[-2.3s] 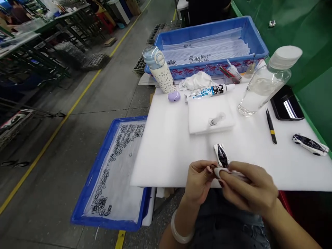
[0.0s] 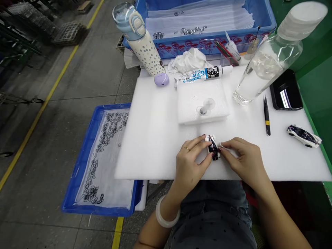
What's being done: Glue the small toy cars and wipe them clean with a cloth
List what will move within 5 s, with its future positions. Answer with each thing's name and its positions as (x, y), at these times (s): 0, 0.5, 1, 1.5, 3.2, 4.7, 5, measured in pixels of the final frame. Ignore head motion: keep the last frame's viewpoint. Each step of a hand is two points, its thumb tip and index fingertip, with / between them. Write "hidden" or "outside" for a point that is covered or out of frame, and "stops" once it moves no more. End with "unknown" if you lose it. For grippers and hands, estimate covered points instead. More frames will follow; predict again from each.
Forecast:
black and white toy car: (213, 147) (213, 154) (214, 153) (215, 151) outside hidden hidden
black and white toy car: (304, 136) (304, 136) (304, 136) (304, 136) (256, 132) (214, 157) (214, 157)
small white wiping cloth: (222, 147) (224, 155) (225, 158) (237, 139) (230, 134) stops
clear glue syringe: (206, 107) (206, 107) (206, 107) (206, 107) (206, 107) hidden (263, 158)
right hand: (221, 147)/(219, 147) (229, 158)/(222, 155) (224, 159)/(220, 156) (231, 154)/(232, 142) (260, 142)/(264, 126) unknown

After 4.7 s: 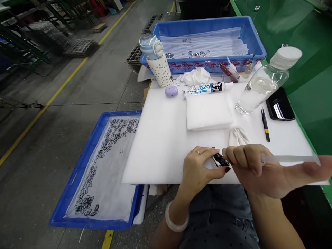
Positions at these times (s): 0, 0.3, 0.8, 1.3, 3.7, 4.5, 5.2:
black and white toy car: (220, 160) (220, 160) (220, 160) (220, 161) (214, 154) stops
small white wiping cloth: (238, 137) (238, 137) (238, 137) (238, 137) hidden (310, 101) (307, 88)
clear glue syringe: hidden (267, 157) (264, 158) (267, 161) (225, 116) stops
left hand: (226, 167)/(222, 154) (224, 167)/(221, 153) (226, 166)/(220, 152) (225, 167)/(219, 152) (110, 131)/(109, 127) (164, 147)/(170, 151) unknown

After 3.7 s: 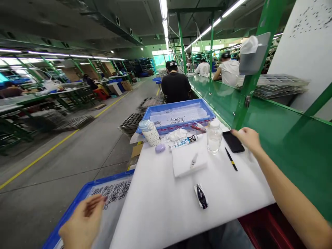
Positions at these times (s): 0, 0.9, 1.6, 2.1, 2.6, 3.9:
small white wiping cloth: hidden (236, 140) (226, 137) (218, 134) (217, 201) (211, 192)
left hand: (101, 202)/(99, 198) (154, 204)/(160, 207) unknown
right hand: (233, 131)/(242, 136) (220, 120)/(219, 121) unknown

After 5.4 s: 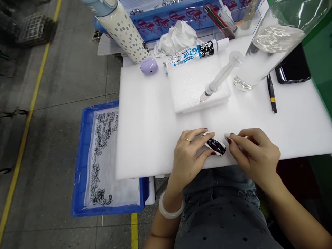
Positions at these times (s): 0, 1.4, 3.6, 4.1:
black and white toy car: hidden hidden (183, 159) (198, 167)
small white wiping cloth: (229, 138) (250, 128) stops
left hand: (214, 148)/(214, 133) (209, 145)/(213, 132) (224, 168)/(228, 165) (214, 162)/(216, 140)
right hand: (230, 140)/(228, 139) (227, 146)/(225, 126) (215, 133)/(200, 131) (209, 96)/(207, 107)

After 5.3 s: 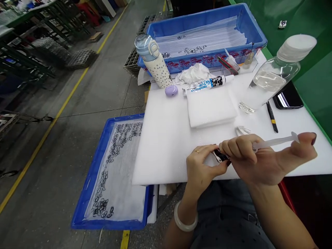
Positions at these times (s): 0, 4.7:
black and white toy car: (222, 156) (217, 150)
small white wiping cloth: (243, 131) (297, 43)
clear glue syringe: (262, 145) (221, 103)
left hand: (226, 159)/(221, 149) (172, 154)/(182, 149)
right hand: (326, 129)/(256, 160) (293, 43)/(293, 29)

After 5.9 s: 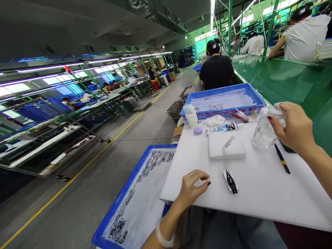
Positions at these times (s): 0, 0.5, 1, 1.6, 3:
small white wiping cloth: (275, 114) (272, 145) (269, 186) (226, 182) (237, 180)
left hand: (209, 181)/(209, 180) (225, 176)/(227, 177) (220, 177)/(225, 178) (222, 180)/(223, 181) (228, 187)/(228, 175)

